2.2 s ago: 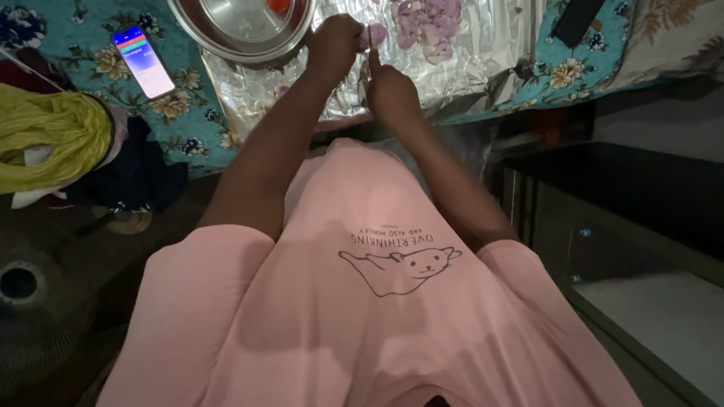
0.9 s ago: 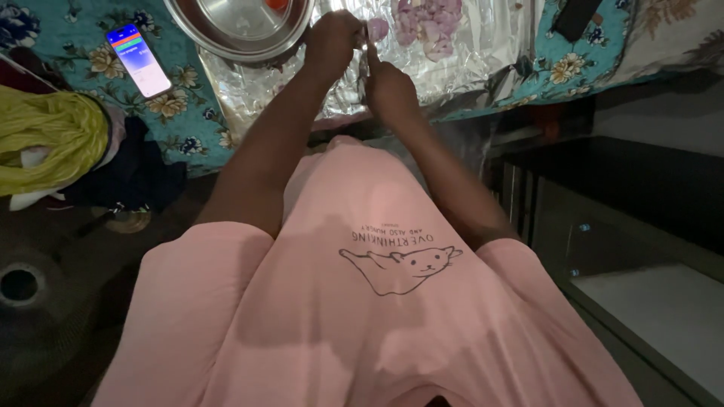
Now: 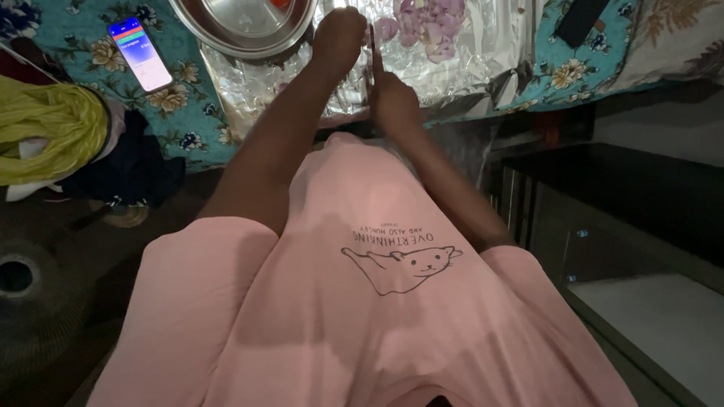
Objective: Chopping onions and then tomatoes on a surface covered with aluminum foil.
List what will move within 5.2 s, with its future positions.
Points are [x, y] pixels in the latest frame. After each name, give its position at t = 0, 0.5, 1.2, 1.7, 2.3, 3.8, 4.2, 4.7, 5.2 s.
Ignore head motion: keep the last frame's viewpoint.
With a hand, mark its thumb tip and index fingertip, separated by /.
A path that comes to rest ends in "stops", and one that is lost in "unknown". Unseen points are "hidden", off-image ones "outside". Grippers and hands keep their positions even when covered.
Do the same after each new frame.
pink-handled knife: [373, 47] [369, 42] [372, 39] [366, 40] [369, 47] [384, 34] [378, 28] [378, 49] [380, 55]
left hand: [359, 34]/[357, 31] [358, 32]/[358, 31] [357, 33]/[356, 37] [358, 33]/[356, 36] [355, 39]/[355, 38] [372, 46]/[376, 23] [374, 25]/[369, 33] [373, 44]/[368, 34] [370, 36]/[372, 28]
right hand: [373, 89]/[380, 52] [372, 86]/[371, 36] [375, 77]/[374, 38] [365, 71]/[369, 32] [375, 89]/[372, 46] [383, 66]/[384, 29] [371, 66]/[378, 27] [375, 77]/[386, 37] [382, 94]/[386, 51]

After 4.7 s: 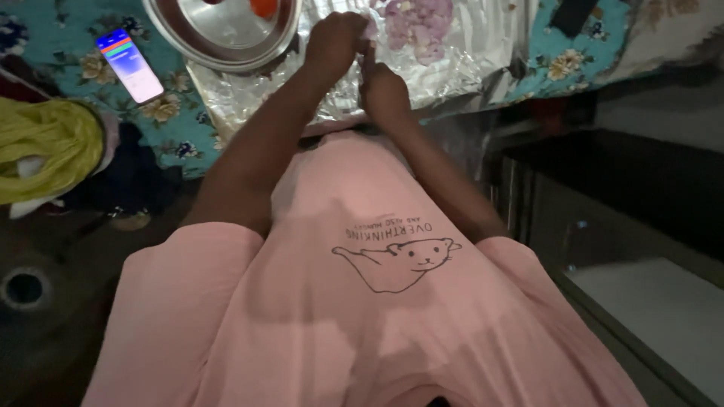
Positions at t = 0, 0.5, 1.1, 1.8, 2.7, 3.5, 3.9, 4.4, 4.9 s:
peeled red onion piece: [369, 31] [369, 25] [366, 28] [366, 25] [369, 26] [368, 10] [370, 14] [366, 30] [364, 36]
left hand: [364, 43]/[359, 33] [360, 35]/[362, 27] [361, 37]/[358, 32] [354, 33]/[359, 22] [358, 36]/[358, 26] [361, 43]/[368, 21] [359, 25]/[363, 15] [358, 34]/[358, 31] [362, 31]/[355, 28]
right hand: [367, 76]/[377, 35] [375, 93]/[378, 50] [372, 71]/[373, 32] [375, 91]/[374, 46] [376, 92]/[374, 41] [380, 82]/[382, 37] [381, 78]/[384, 42] [370, 88]/[375, 44] [367, 88]/[371, 46]

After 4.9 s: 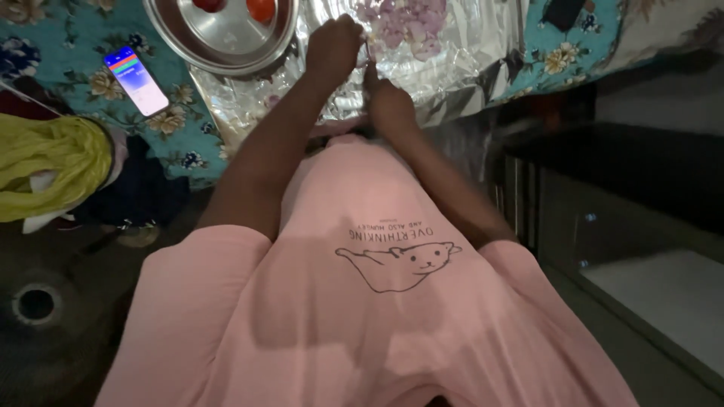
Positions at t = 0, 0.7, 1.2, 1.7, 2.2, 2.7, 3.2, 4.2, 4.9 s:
pink-handled knife: [369, 60] [363, 93] [350, 92] [351, 91] [343, 75] [336, 43] [400, 28] [434, 22] [384, 2]
steel bowl: [222, 19] [222, 19] [222, 19] [222, 19] [222, 19] [222, 19] [222, 19] [222, 19] outside
large orange-red tomato: [261, 8] [261, 8] [261, 8] [261, 8] [261, 8] [261, 8] outside outside outside
left hand: [362, 40]/[355, 37] [342, 52]/[353, 34] [335, 125]/[340, 110] [304, 114]/[283, 88] [280, 100]/[280, 96] [291, 27]/[279, 13] outside [298, 2]/outside outside
right hand: [369, 95]/[372, 55] [372, 99]/[373, 93] [386, 66]/[386, 59] [390, 63]/[395, 57] [384, 72]/[391, 63] [389, 66]/[394, 63] [404, 74]/[407, 67] [402, 65]/[400, 49] [371, 19]/outside

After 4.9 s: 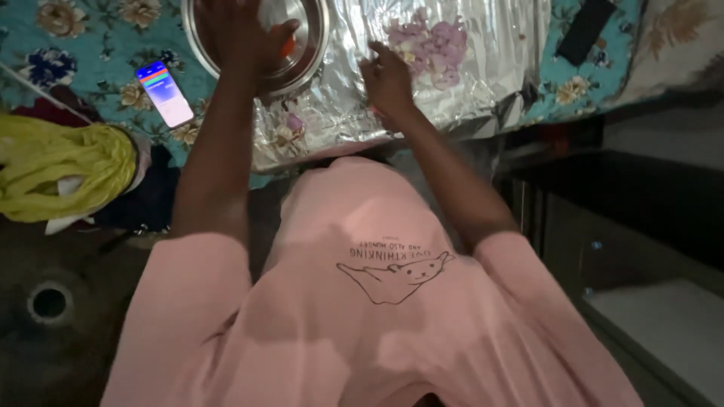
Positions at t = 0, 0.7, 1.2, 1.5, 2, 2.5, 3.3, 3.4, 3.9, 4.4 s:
heap of chopped onion: [430, 50] [430, 50] [430, 50] [383, 38] [392, 42] [388, 45] [394, 31] [394, 32] [393, 29] [388, 30]
steel bowl: [257, 32] [251, 30] [235, 34] stops
large orange-red tomato: [286, 46] [259, 61] [245, 66] stops
left hand: [287, 18]/outside [283, 74]/[273, 48] [355, 59]/outside [367, 70]/outside [357, 88]/outside [373, 69]/[383, 16] [392, 59]/[392, 26] [396, 52]/[392, 28] [391, 59]/[391, 24] [383, 58]/[388, 28]
right hand: [362, 61]/[372, 40] [333, 55]/[344, 15] [438, 40]/[450, 14] [401, 25]/outside [403, 67]/outside [384, 83]/[389, 8] [387, 66]/[394, 9] stops

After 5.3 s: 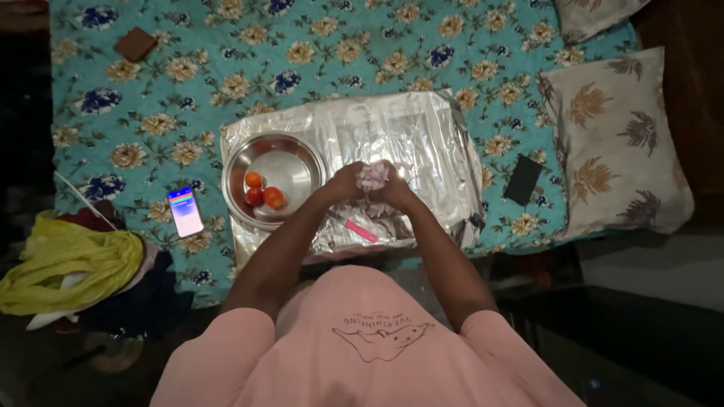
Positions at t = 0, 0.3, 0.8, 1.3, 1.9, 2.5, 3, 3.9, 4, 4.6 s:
heap of chopped onion: [372, 176] [372, 174] [349, 169] [323, 160] [324, 169] [307, 170] stops
small handful of chopped onion: [377, 209] [377, 209] [377, 209] [377, 209] [377, 209] [377, 209] [396, 183] [400, 190] stops
left hand: [368, 194]/[368, 174] [365, 190]/[368, 169] [351, 190]/[349, 165] [326, 176]/[324, 154] [314, 166]/[316, 148] [379, 209]/[377, 178] [376, 193]/[378, 166] [374, 213]/[378, 170] [376, 216]/[381, 173] [402, 199]/[400, 187]
right hand: [369, 196]/[380, 161] [368, 192]/[375, 160] [348, 185]/[351, 154] [324, 176]/[324, 142] [343, 161]/[334, 149] [426, 203]/[431, 191] [424, 166]/[424, 152] [416, 210]/[419, 174] [411, 215]/[407, 173] [394, 212]/[399, 182]

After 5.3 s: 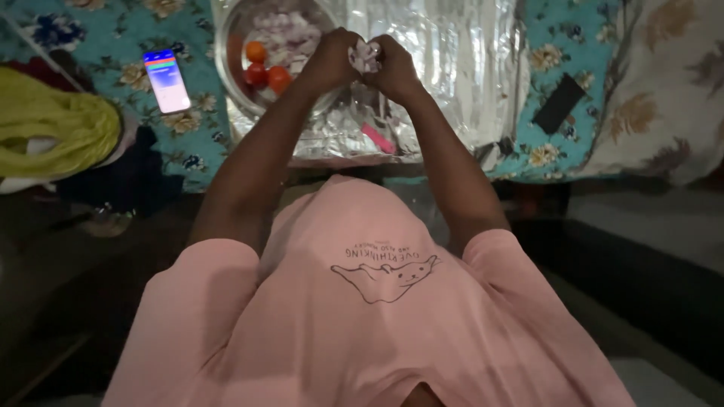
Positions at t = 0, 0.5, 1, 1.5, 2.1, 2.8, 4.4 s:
small handful of chopped onion: [364, 57] [252, 16] hidden hidden hidden hidden hidden
left hand: [360, 78]/[359, 52] [278, 35]/[282, 0] [290, 54]/[288, 36] [343, 86]/[351, 73] [328, 92]/[335, 86] [322, 137]/[320, 132] [320, 121]/[321, 115]
right hand: [360, 74]/[371, 48] [298, 38]/outside [371, 56]/[374, 36] [363, 101]/[367, 85] [352, 102]/[353, 83] [338, 109]/[349, 110] unknown

